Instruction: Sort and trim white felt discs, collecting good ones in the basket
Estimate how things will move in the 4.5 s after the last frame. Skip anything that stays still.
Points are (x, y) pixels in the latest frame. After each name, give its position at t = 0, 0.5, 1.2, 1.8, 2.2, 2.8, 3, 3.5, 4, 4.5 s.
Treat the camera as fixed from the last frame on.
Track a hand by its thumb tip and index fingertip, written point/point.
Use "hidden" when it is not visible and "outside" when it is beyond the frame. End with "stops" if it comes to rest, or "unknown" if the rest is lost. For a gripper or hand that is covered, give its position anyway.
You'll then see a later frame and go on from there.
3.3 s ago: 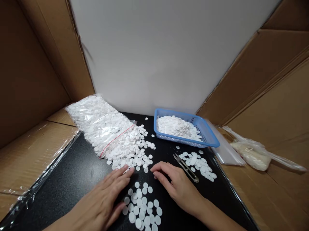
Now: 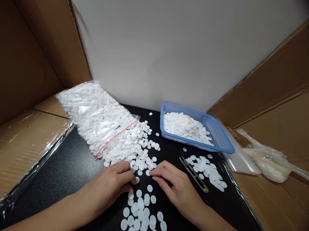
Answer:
left hand: (129, 183)/(135, 187) (130, 191)/(131, 199) (131, 197)/(129, 202) (134, 183)/(137, 190) (128, 188)/(131, 194) (132, 188)/(132, 187) (132, 186)/(132, 189) (142, 208)/(141, 212) (132, 181)/(136, 189) (122, 179)/(128, 185)
right hand: (156, 175)/(150, 177) (151, 171)/(148, 175) (155, 173)/(152, 180) (152, 176)/(146, 178) (147, 182)/(141, 184) (143, 185)/(137, 187) (148, 185)/(146, 192) (144, 177)/(139, 174) (145, 172)/(145, 180) (156, 178)/(149, 182)

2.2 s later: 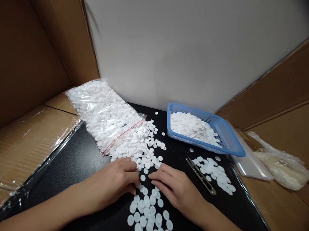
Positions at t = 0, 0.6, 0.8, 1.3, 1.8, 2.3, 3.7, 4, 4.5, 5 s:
white felt disc: hidden hidden hidden hidden hidden hidden (134, 178) (135, 177) (150, 179) (151, 178)
left hand: (135, 184)/(137, 190) (138, 185)/(138, 184) (137, 183)/(138, 186) (149, 204)/(148, 208) (139, 177)/(143, 186) (128, 175)/(134, 182) (134, 168)/(135, 176) (129, 167)/(130, 175) (144, 173)/(149, 174) (144, 180)/(150, 178)
right hand: (153, 179)/(148, 181) (149, 182)/(143, 184) (154, 182)/(153, 189) (150, 174)/(145, 171) (151, 170)/(151, 178) (162, 176)/(155, 179) (162, 176)/(156, 180) (158, 182)/(152, 186) (158, 171)/(154, 173) (161, 172)/(158, 172)

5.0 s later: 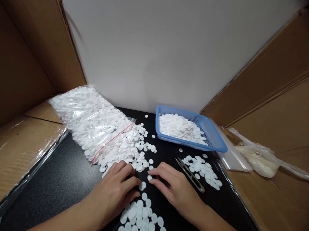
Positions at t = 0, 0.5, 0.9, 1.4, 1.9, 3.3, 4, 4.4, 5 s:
left hand: (135, 188)/(141, 186) (138, 197)/(138, 203) (138, 205)/(142, 210) (134, 208)/(139, 213) outside/(150, 203) (125, 178)/(134, 181) (132, 181)/(129, 186) (127, 190)/(128, 196) (131, 180)/(130, 184)
right hand: (152, 178)/(149, 177) (155, 180)/(151, 184) (155, 175)/(154, 182) (151, 186)/(150, 189) (156, 172)/(153, 176) (151, 175)/(143, 179) (139, 176)/(135, 179) (138, 176)/(133, 175) (149, 180)/(149, 186)

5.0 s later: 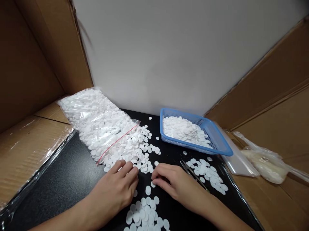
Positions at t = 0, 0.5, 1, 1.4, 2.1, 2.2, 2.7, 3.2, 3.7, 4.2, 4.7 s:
left hand: (137, 180)/(136, 184) (128, 168)/(132, 174) (127, 169)/(126, 175) (132, 179)/(133, 188) (134, 172)/(145, 165) (134, 172)/(144, 165) (130, 174)/(143, 169) (152, 218)/(153, 206) (136, 180)/(143, 181) (136, 182)/(145, 182) (140, 180)/(142, 187)
right hand: (154, 181)/(154, 186) (152, 188)/(150, 196) (131, 179)/(132, 179) (154, 183)/(157, 191) (156, 178)/(154, 184) (156, 179)/(154, 184) (159, 172)/(152, 172) (148, 173)/(145, 174) (159, 182)/(158, 189) (150, 181)/(152, 188) (161, 174)/(162, 182)

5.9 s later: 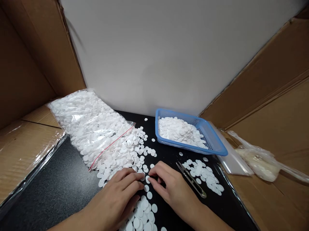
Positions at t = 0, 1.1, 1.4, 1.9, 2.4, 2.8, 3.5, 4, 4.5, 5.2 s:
left hand: (133, 192)/(147, 192) (131, 185)/(139, 192) (136, 192)/(139, 199) (129, 180)/(140, 177) (123, 174)/(133, 179) (129, 181)/(141, 178) (125, 187)/(132, 187) (131, 180)/(130, 191) (129, 177)/(133, 183) (123, 172)/(128, 181)
right hand: (152, 177)/(150, 181) (149, 177)/(147, 181) (152, 175)/(150, 181) (157, 180)/(149, 180) (143, 180)/(142, 175) (152, 185)/(149, 191) (149, 166)/(146, 174) (154, 177)/(149, 179) (156, 175)/(149, 175) (158, 178)/(148, 180)

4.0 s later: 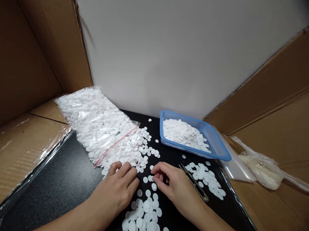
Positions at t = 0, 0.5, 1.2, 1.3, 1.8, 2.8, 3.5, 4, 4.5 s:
left hand: (135, 178)/(134, 189) (133, 175)/(137, 181) (127, 170)/(133, 179) (131, 180)/(139, 188) (136, 189)/(148, 194) (133, 170)/(139, 176) (139, 177)/(141, 182) (138, 171)/(138, 177) (134, 165)/(143, 168)
right hand: (157, 176)/(153, 178) (160, 175)/(153, 174) (163, 177)/(153, 179) (160, 181)/(150, 184) (154, 171)/(150, 175) (154, 172)/(152, 177) (156, 169)/(151, 174) (156, 167)/(156, 172) (157, 178)/(157, 180)

